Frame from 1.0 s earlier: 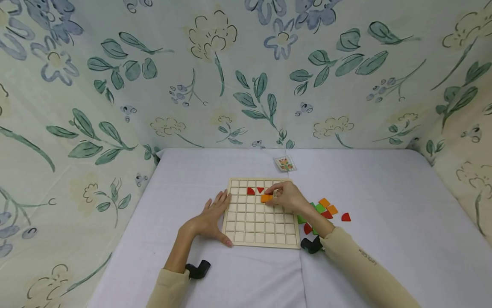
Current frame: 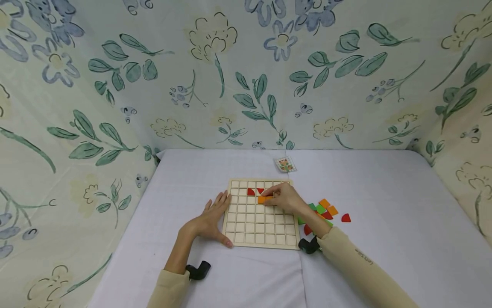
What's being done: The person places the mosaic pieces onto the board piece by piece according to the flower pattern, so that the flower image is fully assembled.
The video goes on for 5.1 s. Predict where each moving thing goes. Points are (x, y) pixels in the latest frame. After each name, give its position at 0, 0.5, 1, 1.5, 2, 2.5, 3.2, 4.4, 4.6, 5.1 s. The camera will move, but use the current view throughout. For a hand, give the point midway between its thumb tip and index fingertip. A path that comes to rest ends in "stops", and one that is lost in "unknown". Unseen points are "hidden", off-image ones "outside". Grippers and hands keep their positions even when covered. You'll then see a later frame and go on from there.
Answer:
orange square tile: (324, 204) (324, 204) (324, 204) (324, 204) (324, 204) (323, 203) (322, 198) (320, 194) (314, 191) (275, 194)
right hand: (266, 201) (266, 201) (265, 201) (298, 193) (331, 201) (331, 202) (329, 199) (326, 196) (320, 192) (281, 195)

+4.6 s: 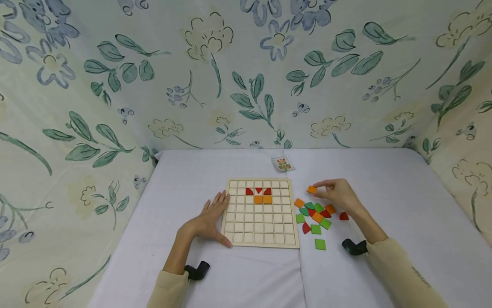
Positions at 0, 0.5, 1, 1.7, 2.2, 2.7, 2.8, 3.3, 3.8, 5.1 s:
orange square tile: (312, 190) (273, 193) (254, 197) (251, 199) stops
right hand: (318, 191) (279, 194) (258, 200) (256, 201) (256, 201) (255, 201) (255, 200) (265, 195) (298, 192) (313, 207)

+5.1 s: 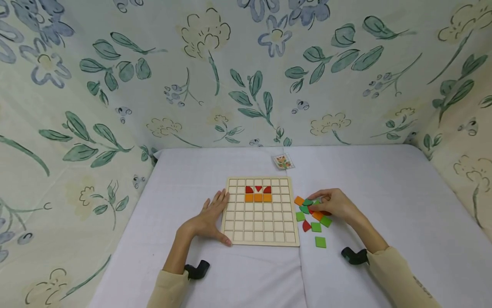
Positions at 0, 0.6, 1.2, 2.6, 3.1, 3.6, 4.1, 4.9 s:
teal quarter-circle tile: (308, 203) (306, 202) (308, 201) (270, 206) stops
right hand: (313, 205) (311, 204) (311, 202) (275, 207) (272, 207) (283, 200) (314, 199) (303, 201)

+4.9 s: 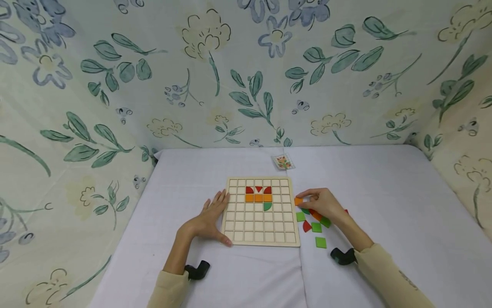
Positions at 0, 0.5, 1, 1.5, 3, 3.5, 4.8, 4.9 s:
orange square tile: (298, 201) (300, 200) (300, 197) (299, 196) (281, 195) (261, 206) stops
right hand: (303, 201) (304, 199) (304, 197) (305, 196) (286, 196) (266, 207) stops

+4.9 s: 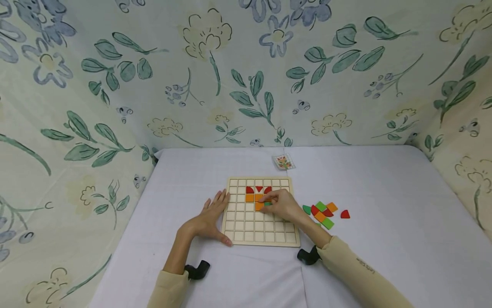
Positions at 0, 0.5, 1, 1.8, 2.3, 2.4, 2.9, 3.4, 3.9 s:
teal quarter-circle tile: (307, 209) (307, 209) (307, 209) (306, 209) (306, 208) (306, 208) (305, 207) (303, 203) (268, 206)
right hand: (263, 208) (271, 203) (310, 201) (312, 211) (312, 210) (313, 210) (312, 209) (309, 206) (275, 207)

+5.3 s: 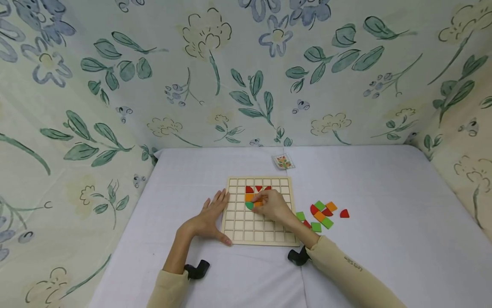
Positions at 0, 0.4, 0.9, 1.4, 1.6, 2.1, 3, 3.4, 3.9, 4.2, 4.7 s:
right hand: (256, 208) (256, 208) (273, 201) (307, 199) (319, 200) (333, 206) (325, 205) (323, 202) stops

